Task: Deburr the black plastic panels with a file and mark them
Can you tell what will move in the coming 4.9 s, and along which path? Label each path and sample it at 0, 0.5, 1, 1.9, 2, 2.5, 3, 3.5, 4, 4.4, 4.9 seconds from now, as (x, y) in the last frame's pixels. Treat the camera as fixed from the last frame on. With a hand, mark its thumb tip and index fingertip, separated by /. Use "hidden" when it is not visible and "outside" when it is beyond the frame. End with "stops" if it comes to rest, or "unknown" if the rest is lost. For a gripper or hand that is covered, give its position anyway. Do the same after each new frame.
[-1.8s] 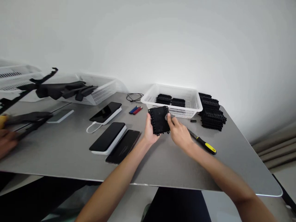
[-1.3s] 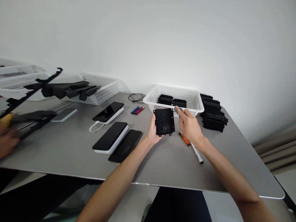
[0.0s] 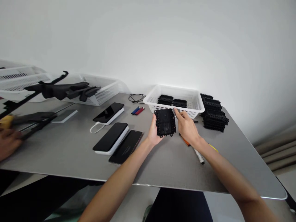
black plastic panel: (165, 122) (157, 118) (167, 123) (168, 125) (168, 125) (169, 126) (168, 125) (168, 125) (163, 121) (164, 121) (170, 128)
grey abrasive cloth: (175, 112) (166, 124) (175, 110) (174, 112) (173, 114) (174, 117) (168, 129) (172, 112) (165, 128) (166, 131) (173, 116)
left hand: (155, 114)/(168, 113) (147, 112)/(161, 111) (157, 116)/(170, 114) (159, 117)/(170, 115) (161, 117)/(172, 116) (162, 118)/(174, 117) unknown
right hand: (181, 120)/(174, 109) (172, 132)/(166, 122) (182, 119)/(175, 107) (180, 119)/(173, 110) (178, 121)/(171, 112) (176, 127)/(174, 117) (170, 136)/(168, 130) (177, 122)/(170, 112) (169, 137)/(164, 127) (169, 136)/(167, 135) (175, 125)/(169, 115)

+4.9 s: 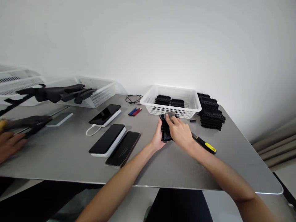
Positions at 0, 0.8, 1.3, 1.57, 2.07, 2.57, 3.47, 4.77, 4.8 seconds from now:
black plastic panel: (167, 128) (163, 123) (166, 126) (167, 127) (161, 121) (166, 126) (163, 123) (163, 125) (163, 125)
grey abrasive cloth: (170, 116) (163, 132) (170, 117) (168, 117) (161, 131) (170, 112) (159, 129) (171, 115) (171, 115)
left hand: (161, 119)/(172, 117) (152, 116)/(166, 115) (157, 117)/(170, 116) (159, 119)/(172, 119) (150, 115)/(165, 115) (159, 118)/(169, 117) (157, 117)/(164, 119) (164, 119)/(161, 117) (164, 119)/(161, 117)
right hand: (172, 125)/(166, 115) (164, 143)/(162, 141) (173, 120)/(165, 114) (167, 128)/(160, 119) (163, 140)/(159, 140) (175, 119)/(167, 110) (161, 142)/(155, 131) (173, 123)/(169, 114) (174, 122)/(169, 114)

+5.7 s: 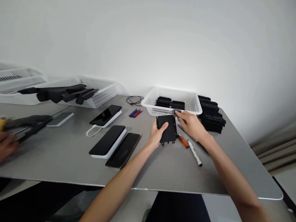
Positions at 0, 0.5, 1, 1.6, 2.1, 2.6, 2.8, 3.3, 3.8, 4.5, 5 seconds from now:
black plastic panel: (167, 129) (161, 126) (169, 132) (165, 129) (164, 129) (166, 130) (167, 130) (170, 133) (167, 127) (168, 122) (168, 128)
grey abrasive cloth: (177, 112) (176, 114) (174, 116) (166, 134) (166, 130) (166, 122) (162, 133) (172, 116) (165, 135) (181, 114) (177, 115)
left hand: (168, 123)/(166, 120) (157, 117)/(159, 117) (160, 121)/(163, 118) (155, 119)/(159, 119) (156, 119)/(161, 119) unknown

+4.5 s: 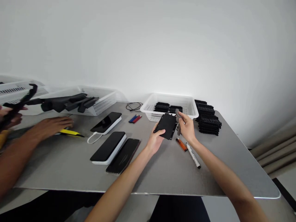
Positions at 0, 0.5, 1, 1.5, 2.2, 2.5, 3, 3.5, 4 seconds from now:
black plastic panel: (166, 126) (166, 132) (161, 130) (158, 129) (162, 127) (169, 132) (176, 126) (170, 122) (170, 122)
grey abrasive cloth: (178, 118) (174, 119) (169, 127) (168, 132) (174, 152) stops
white marker pen: (193, 155) (193, 155) (193, 155) (193, 155) (193, 155) (193, 155) (193, 155) (193, 155) (190, 145)
left hand: (165, 130)/(164, 121) (166, 128)/(165, 125) (163, 126)/(161, 124) (158, 124)/(156, 122) (165, 130)/(160, 132) (165, 137)/(165, 140) (170, 132)/(170, 126) (167, 130)/(165, 124) (167, 129)/(165, 124)
right hand: (180, 118)/(177, 113) (178, 122)/(171, 118) (173, 131)/(169, 130) (172, 134)/(169, 138) (174, 137)/(171, 137) (180, 130)/(176, 134) (183, 130)/(179, 129) (189, 146)/(191, 145) (189, 141)/(186, 141)

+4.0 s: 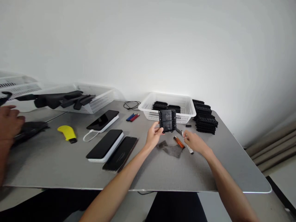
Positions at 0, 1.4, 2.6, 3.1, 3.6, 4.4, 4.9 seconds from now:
black plastic panel: (167, 120) (172, 121) (179, 130) (179, 129) (171, 126) (177, 111) (173, 104)
white marker pen: (187, 142) (187, 130) (192, 130) (199, 129) (190, 150) (193, 155) (193, 155)
left hand: (165, 128)/(162, 122) (168, 130)/(166, 124) (174, 136)/(173, 130) (172, 134)/(171, 128) (165, 129)/(164, 126) (169, 109)/(167, 104) (167, 103)/(168, 102)
right hand: (187, 139)/(184, 139) (180, 131)/(178, 131) (186, 128)/(184, 124) (192, 127)/(191, 121) (196, 161)/(185, 146) (187, 110)/(185, 115) (178, 104)/(179, 106)

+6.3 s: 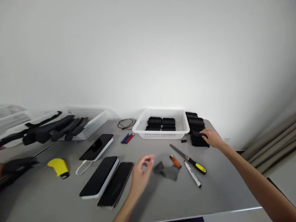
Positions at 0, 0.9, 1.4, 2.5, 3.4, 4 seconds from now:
black plastic panel: (200, 135) (194, 134) (176, 139) (175, 146) (176, 143) (168, 137)
left hand: (153, 160)/(154, 157) (166, 176)/(167, 167) (169, 145)/(170, 142) (166, 146)/(165, 146) (168, 147)/(167, 141) (162, 143)/(160, 139)
right hand: (204, 136)/(200, 134) (198, 145)/(192, 142) (184, 147)/(180, 141) (183, 148)/(185, 154) (186, 146)/(185, 146) (174, 160)/(176, 159)

